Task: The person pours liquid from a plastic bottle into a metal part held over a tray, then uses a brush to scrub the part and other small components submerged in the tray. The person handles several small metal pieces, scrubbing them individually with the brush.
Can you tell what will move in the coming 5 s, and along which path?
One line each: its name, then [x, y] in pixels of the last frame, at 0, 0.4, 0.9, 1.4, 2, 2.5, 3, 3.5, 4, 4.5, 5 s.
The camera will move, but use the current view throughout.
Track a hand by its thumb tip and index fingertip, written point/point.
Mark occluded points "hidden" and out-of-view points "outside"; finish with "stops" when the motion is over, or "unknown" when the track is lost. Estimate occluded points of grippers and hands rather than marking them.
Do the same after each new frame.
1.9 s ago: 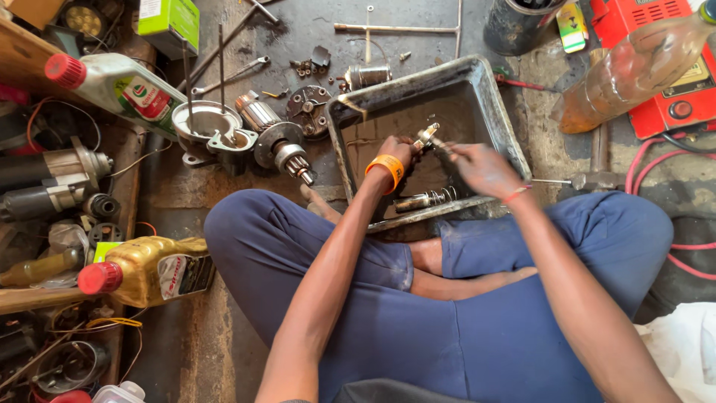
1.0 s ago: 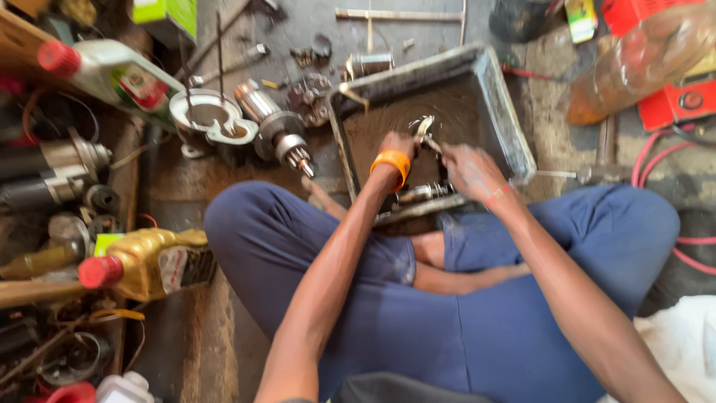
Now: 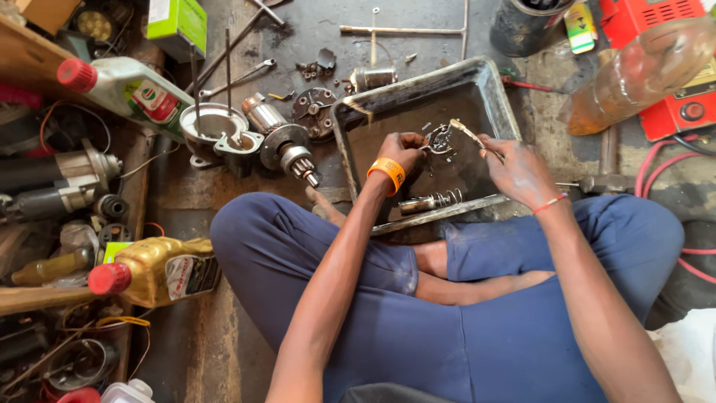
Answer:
metal fork lever: [434, 143] [426, 135] [415, 126] [418, 128] [396, 124] [423, 130] [410, 123] [424, 141] [415, 142] stops
old toothbrush: [475, 138] [447, 150] [431, 149] [433, 142] [462, 150] [441, 152] [455, 148] [432, 145] [436, 152] [424, 151] [460, 150]
left hand: [423, 150]/[428, 145] [419, 141]/[426, 139] [406, 128]/[417, 136] [401, 129]/[407, 137] [393, 127]/[398, 137] [423, 137]/[424, 143] [412, 129]/[413, 143] [417, 141]/[415, 149] [409, 140]/[403, 147] [403, 136]/[398, 145] [414, 150]/[416, 156]
right hand: [481, 153]/[477, 141] [458, 161]/[453, 146] [445, 164]/[443, 149] [438, 161]/[436, 146] [470, 167]/[464, 159] [448, 160]/[446, 149] [465, 160]/[462, 150] [449, 163]/[440, 144] [445, 165]/[439, 147] [442, 163]/[433, 143] [470, 162]/[465, 145]

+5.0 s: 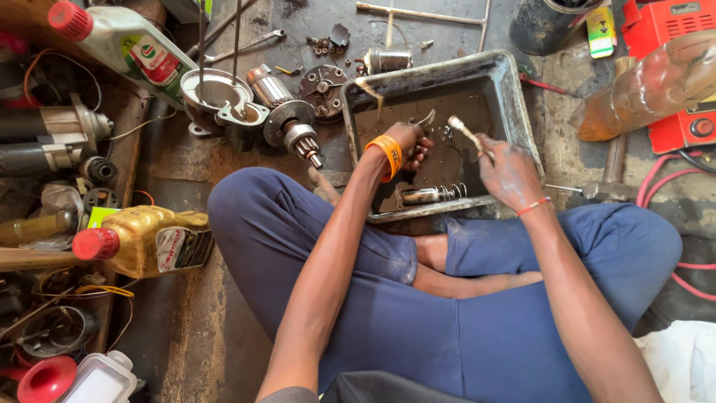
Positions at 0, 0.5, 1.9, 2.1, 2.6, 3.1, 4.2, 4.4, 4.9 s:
metal fork lever: [423, 125] [436, 125] [445, 121] [454, 127] [431, 119] [439, 118] stops
old toothbrush: [473, 139] [453, 134] [462, 138] [481, 121] [466, 132] [460, 138] [460, 141] [461, 139] [466, 128]
left hand: [424, 136]/[425, 143] [435, 133]/[431, 143] [448, 131]/[451, 143] [450, 138]/[455, 148] [429, 123]/[422, 126] [441, 127]/[432, 127] [438, 126]/[437, 128] [440, 128]/[439, 131] [429, 120]/[427, 129]
right hand: [483, 152]/[478, 135] [463, 150]/[453, 132] [477, 152]/[474, 132] [487, 145]/[486, 128] [481, 150]/[478, 130] [471, 154]/[468, 140] [470, 156]/[470, 138] [474, 151]/[472, 132] [479, 146]/[477, 129]

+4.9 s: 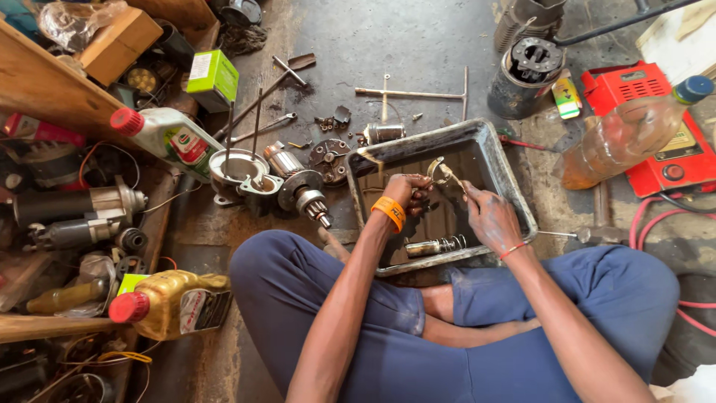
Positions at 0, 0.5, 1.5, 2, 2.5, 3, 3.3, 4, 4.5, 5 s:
metal fork lever: [435, 174] [435, 172] [436, 175] [403, 162] [421, 178] [421, 181] [415, 175] [422, 179] [427, 180] [436, 180]
old toothbrush: [459, 184] [475, 183] [453, 187] [450, 198] [458, 215] [452, 212] [450, 205] [445, 196] [444, 199] [451, 194]
left hand: [426, 179]/[425, 186] [427, 178]/[430, 182] [429, 184]/[420, 165] [403, 169]/[394, 167] [436, 185]/[417, 179] [425, 187]/[425, 185] [425, 185]/[417, 181] [422, 185]/[415, 178] [433, 187]/[422, 184] [434, 186]/[428, 183]
right hand: [472, 199]/[468, 184] [479, 197]/[477, 184] [461, 201]/[459, 187] [456, 208]/[447, 197] [456, 208]/[442, 209] [456, 209]/[444, 211] [465, 215]/[460, 207] [461, 207]/[453, 194] [457, 211]/[449, 195] [461, 208]/[455, 192]

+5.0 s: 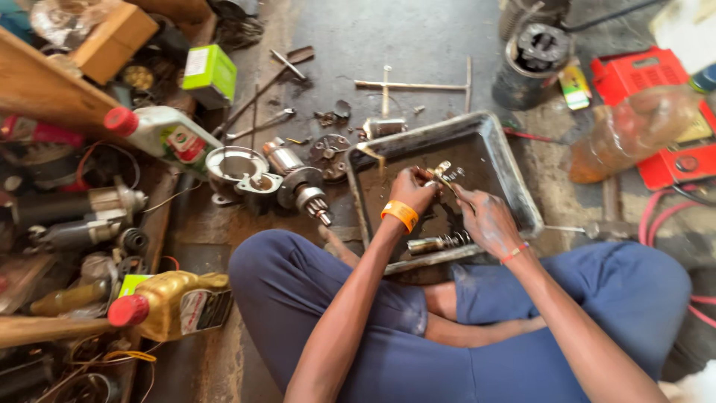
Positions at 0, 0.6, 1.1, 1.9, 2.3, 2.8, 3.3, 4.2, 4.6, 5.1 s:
metal fork lever: [436, 175] [425, 169] [422, 163] [443, 179] [441, 172] [432, 155] [421, 155] [423, 146] [433, 154] [414, 155]
old toothbrush: [452, 189] [447, 186] [471, 186] [450, 196] [445, 188] [455, 180] [463, 174] [465, 169] [455, 179] [475, 186]
left hand: [434, 181]/[428, 177] [431, 174]/[425, 173] [422, 172]/[414, 169] [442, 176]/[426, 175] [440, 169]/[424, 170] [427, 160]/[422, 158] [417, 172]/[417, 150] [423, 171]/[420, 151] [426, 171]/[431, 155] [405, 162]/[398, 144]
right hand: [462, 203]/[456, 187] [462, 200]/[456, 184] [479, 200]/[473, 188] [449, 205]/[442, 204] [450, 202]/[443, 191] [471, 199]/[456, 187] [474, 193]/[470, 179] [472, 188]/[466, 172] [467, 191]/[461, 176] [482, 198]/[475, 182]

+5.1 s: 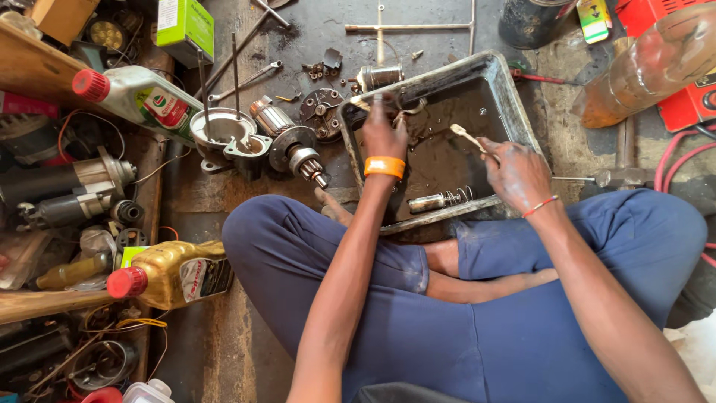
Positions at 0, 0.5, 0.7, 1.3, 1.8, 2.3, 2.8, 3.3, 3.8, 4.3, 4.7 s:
metal fork lever: [409, 111] [418, 134] [421, 136] [422, 135] [426, 158] [431, 145] [440, 142] [444, 141] [444, 139] [438, 136] [437, 141]
old toothbrush: [475, 142] [459, 139] [466, 144] [465, 154] [466, 151] [473, 144] [463, 144] [452, 155] [447, 153] [458, 144] [453, 150]
left hand: [399, 119]/[391, 99] [405, 113]/[409, 123] [406, 124]/[400, 121] [406, 143]/[416, 101] [403, 146]/[401, 138] [411, 137]/[408, 138] [424, 136]/[427, 148] stops
right hand: [483, 155]/[475, 138] [469, 152]/[464, 136] [475, 156]/[470, 141] [476, 163]/[470, 150] [477, 163]/[470, 150] [479, 157]/[476, 142] [474, 161]/[465, 152] [460, 165]/[457, 155] [459, 155]/[464, 162] [466, 155]/[465, 156] [472, 160]/[471, 160]

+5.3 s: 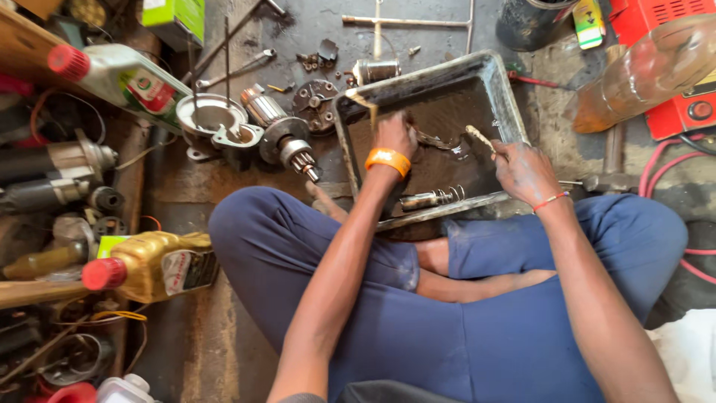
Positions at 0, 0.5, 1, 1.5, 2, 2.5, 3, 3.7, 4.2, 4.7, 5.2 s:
metal fork lever: [432, 140] [420, 116] [430, 125] [436, 129] [441, 134] [434, 130] [447, 125] [443, 123] [443, 117] [440, 117] [436, 124]
old toothbrush: [487, 142] [482, 146] [465, 136] [459, 129] [460, 148] [482, 135] [466, 141] [450, 144] [462, 134] [472, 121] [462, 134]
left hand: [413, 127]/[407, 118] [425, 145]/[409, 129] [428, 134]/[421, 141] [426, 135]/[431, 148] [431, 136]/[430, 146] [425, 129]/[421, 125] [430, 133]/[424, 110] [425, 133]/[413, 101] [426, 132]/[418, 104] stops
right hand: [497, 156]/[494, 146] [491, 159]/[488, 146] [478, 155]/[477, 141] [469, 149]/[464, 143] [477, 153]/[472, 141] [487, 151]/[486, 138] [470, 154]/[466, 141] [460, 152]/[459, 138] [464, 153]/[460, 142] [477, 143]/[473, 132] [471, 146]/[466, 133]

